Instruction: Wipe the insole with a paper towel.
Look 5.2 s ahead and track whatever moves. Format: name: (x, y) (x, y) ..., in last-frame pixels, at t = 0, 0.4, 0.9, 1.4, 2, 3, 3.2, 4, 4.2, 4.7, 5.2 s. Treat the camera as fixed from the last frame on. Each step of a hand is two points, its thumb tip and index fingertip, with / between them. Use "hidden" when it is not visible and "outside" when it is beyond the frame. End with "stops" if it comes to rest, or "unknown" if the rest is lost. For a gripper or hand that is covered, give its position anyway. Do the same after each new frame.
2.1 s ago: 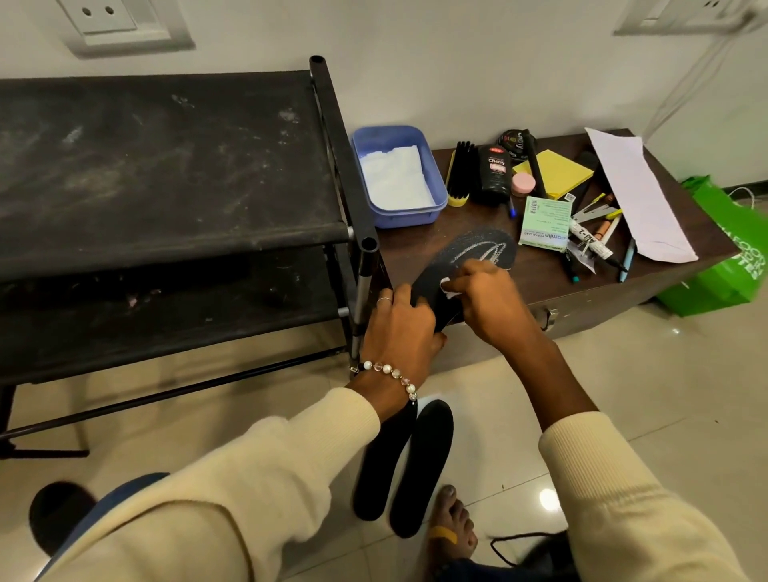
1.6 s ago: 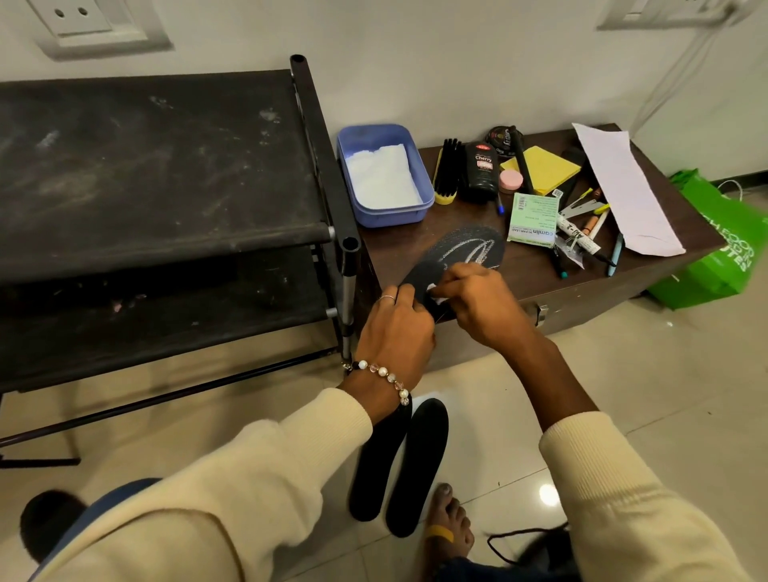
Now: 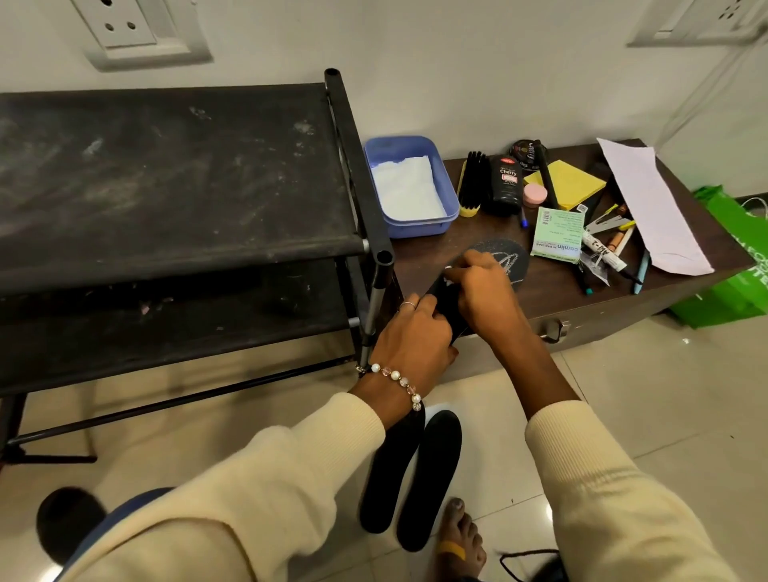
black insole with white scribble at first: (450, 294) (450, 295) (451, 296) (456, 291) (460, 292) (461, 292) (459, 292) (454, 293) (456, 292) (458, 291) (465, 287)
white paper towel: (449, 272) (455, 266) (441, 278) (475, 300) (483, 300) (479, 276) (464, 275) (451, 265) (462, 259) (482, 284) (490, 297)
left hand: (458, 337)/(442, 309) (456, 337)/(440, 309) (455, 335)/(439, 312) (462, 327)/(443, 298) (463, 328)/(445, 297) (463, 333)/(445, 305) (462, 334)/(447, 304) (463, 335)/(447, 301) (461, 334)/(445, 302) (460, 333)/(440, 303) (464, 330)/(457, 293)
right hand: (463, 282)/(450, 273) (468, 275)/(456, 265) (456, 292)/(443, 279) (493, 306)/(475, 299) (498, 305)/(479, 290) (495, 286)/(481, 276) (477, 280)/(466, 263) (460, 271)/(449, 254) (475, 267)/(465, 243) (495, 293)/(480, 272) (505, 301)/(485, 286)

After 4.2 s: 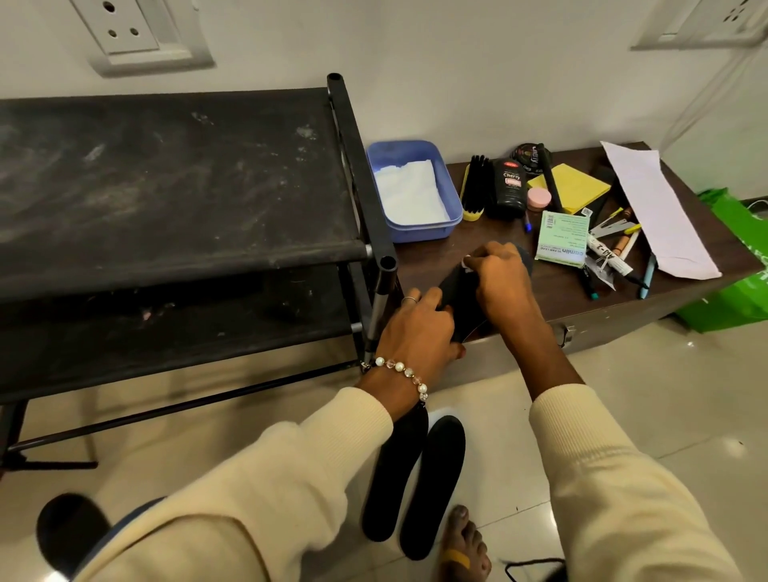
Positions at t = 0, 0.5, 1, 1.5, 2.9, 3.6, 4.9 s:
white paper towel: (466, 264) (486, 290) (494, 303) (491, 300) (489, 276) (470, 269) (463, 266)
left hand: (466, 341)/(449, 307) (465, 339)/(444, 308) (468, 337)/(461, 299) (469, 337)/(469, 306) stops
right hand: (479, 273)/(469, 248) (499, 298)/(484, 277) (510, 306)/(489, 291) (511, 301)/(487, 288) (503, 281)/(493, 266) (480, 277)/(474, 262) (473, 274)/(463, 254)

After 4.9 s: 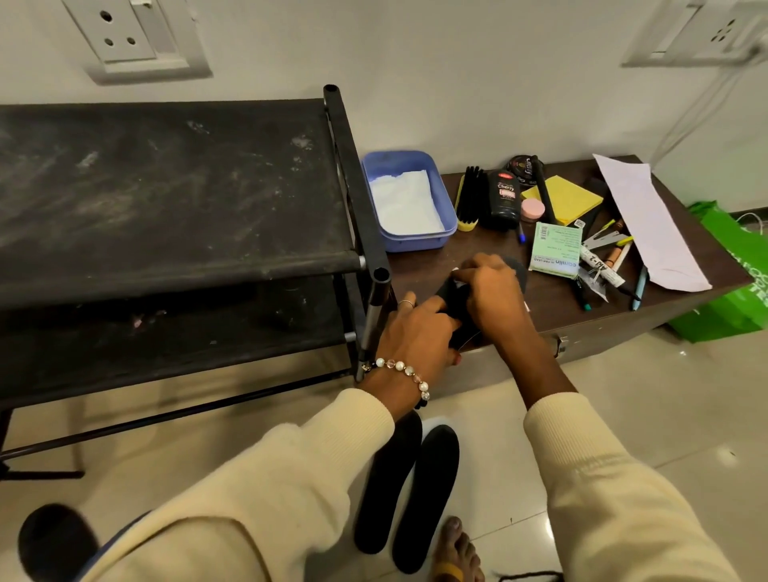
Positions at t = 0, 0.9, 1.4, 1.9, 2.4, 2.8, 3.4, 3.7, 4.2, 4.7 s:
black insole with white scribble at first: (455, 302) (460, 306) (464, 306) (470, 304) (462, 307) stops
white paper towel: (457, 276) (493, 283) (516, 297) (519, 284) (501, 287) (503, 279) (505, 275) (484, 287) (500, 271) (497, 270)
right hand: (467, 284)/(457, 264) (509, 294)/(490, 269) (526, 301)/(515, 285) (533, 288)/(527, 281) (516, 294)/(501, 277) (515, 282)/(506, 272) (519, 278)/(509, 262) (503, 294)/(482, 272) (515, 275)/(507, 261) (508, 276)/(500, 256)

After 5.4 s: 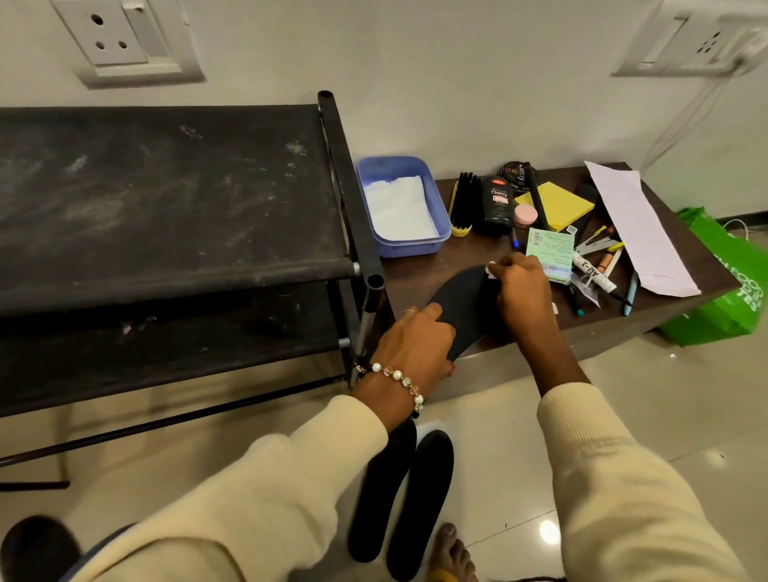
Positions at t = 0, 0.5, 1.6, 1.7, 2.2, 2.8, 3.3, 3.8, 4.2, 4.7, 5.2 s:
black insole with white scribble at first: (458, 314) (455, 313) (452, 318) (455, 320) (456, 325) (469, 314) (469, 323) (458, 348) (145, 383) outside outside
white paper towel: (491, 271) (449, 286) (461, 316) (478, 309) (426, 329) (427, 363) (505, 379) (476, 425) (266, 487) outside outside
left hand: (455, 361)/(447, 336) (456, 360)/(450, 334) (446, 390)/(426, 325) (443, 389)/(411, 331) (399, 396)/(403, 379) (382, 372)/(392, 369) (440, 384)/(417, 368) (406, 490)/(410, 443) outside outside outside
right hand: (505, 279)/(496, 269) (468, 293)/(448, 269) (473, 323)/(453, 297) (491, 320)/(475, 291) (443, 342)/(423, 319) (430, 377)/(419, 352) (529, 363)/(512, 355) (480, 409)/(475, 413) outside outside outside

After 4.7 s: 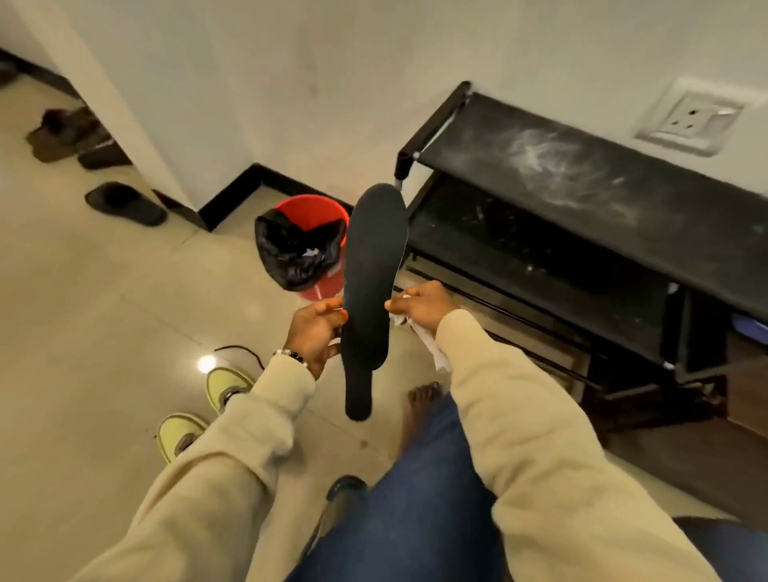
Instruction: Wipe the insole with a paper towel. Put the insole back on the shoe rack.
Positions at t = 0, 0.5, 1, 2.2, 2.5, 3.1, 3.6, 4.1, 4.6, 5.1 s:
black insole with white scribble at first: (373, 276) (325, 359) (326, 373) (319, 344) stops
white paper towel: (422, 338) (359, 389) (350, 408) (623, 333) outside outside stops
plain black insole: (540, 480) (540, 480) (540, 480) (540, 480) (540, 480) (540, 480) (540, 480) (549, 476) (553, 475) (621, 485)
plain black insole: (546, 520) (546, 520) (546, 520) (546, 520) (546, 520) (546, 520) (546, 520) (558, 516) (561, 505) (636, 527)
left hand: (344, 319)/(353, 302) (308, 381)/(311, 369) (315, 394)/(311, 390) (621, 323)/(621, 320) (720, 397)/(732, 403) (648, 432)/(651, 434) (560, 484)/(553, 483) (541, 501)/(529, 471) (536, 482)/(530, 474) (583, 490)/(589, 481)
right hand: (384, 300)/(391, 311) (330, 362)/(337, 367) (331, 378)/(338, 381) (624, 349)/(636, 331) outside outside (585, 527)/(588, 546) (561, 514)/(594, 548) (583, 514)/(580, 536) (651, 566)/(659, 557)

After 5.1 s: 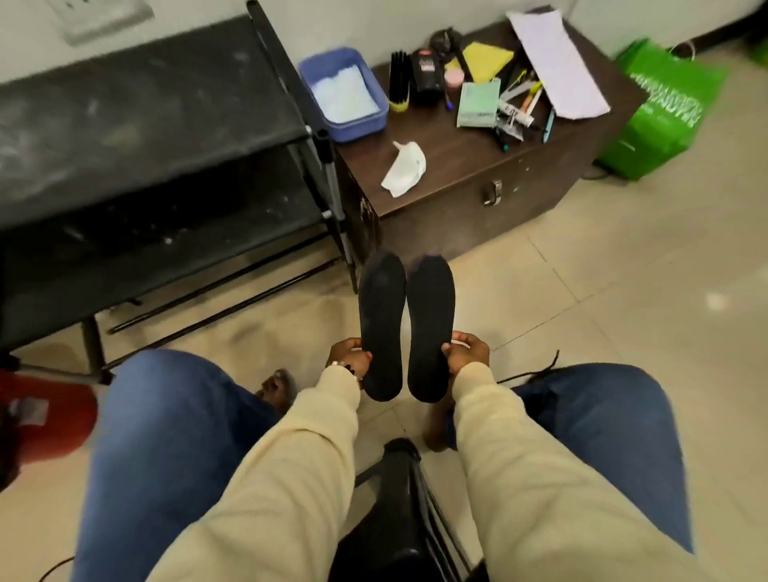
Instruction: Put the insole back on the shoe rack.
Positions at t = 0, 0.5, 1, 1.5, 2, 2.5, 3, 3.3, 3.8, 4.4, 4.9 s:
black insole with white scribble at first: (129, 468) (129, 468) (129, 468) (129, 468) (129, 468) (129, 468) (129, 468) (164, 479) (154, 488) outside (27, 405)
plain black insole: (382, 326) (267, 322) (196, 253) (208, 221) (107, 262) stops
plain black insole: (430, 328) (346, 319) (264, 228) (256, 205) (178, 236) stops
black insole with grey sheen: (162, 431) (162, 431) (162, 431) (162, 431) (162, 431) (162, 431) (162, 431) (174, 445) (158, 448) (12, 427) (79, 346)
left hand: (366, 358)/(370, 344) (259, 369)/(262, 347) (196, 277)/(193, 262) (207, 224)/(197, 224) (159, 268)/(164, 261) outside/(2, 465) (132, 485)/(130, 495) (166, 477)/(146, 508) (138, 497)/(142, 504) outside outside
right hand: (441, 351)/(441, 339) (378, 334)/(374, 314) (301, 238)/(295, 215) (285, 199)/(276, 191) (242, 235)/(233, 234) (71, 415)/(69, 426) (164, 450)/(177, 440) (169, 455)/(191, 433) (162, 448)/(167, 428) (24, 426)/(16, 415) (82, 343)/(86, 327)

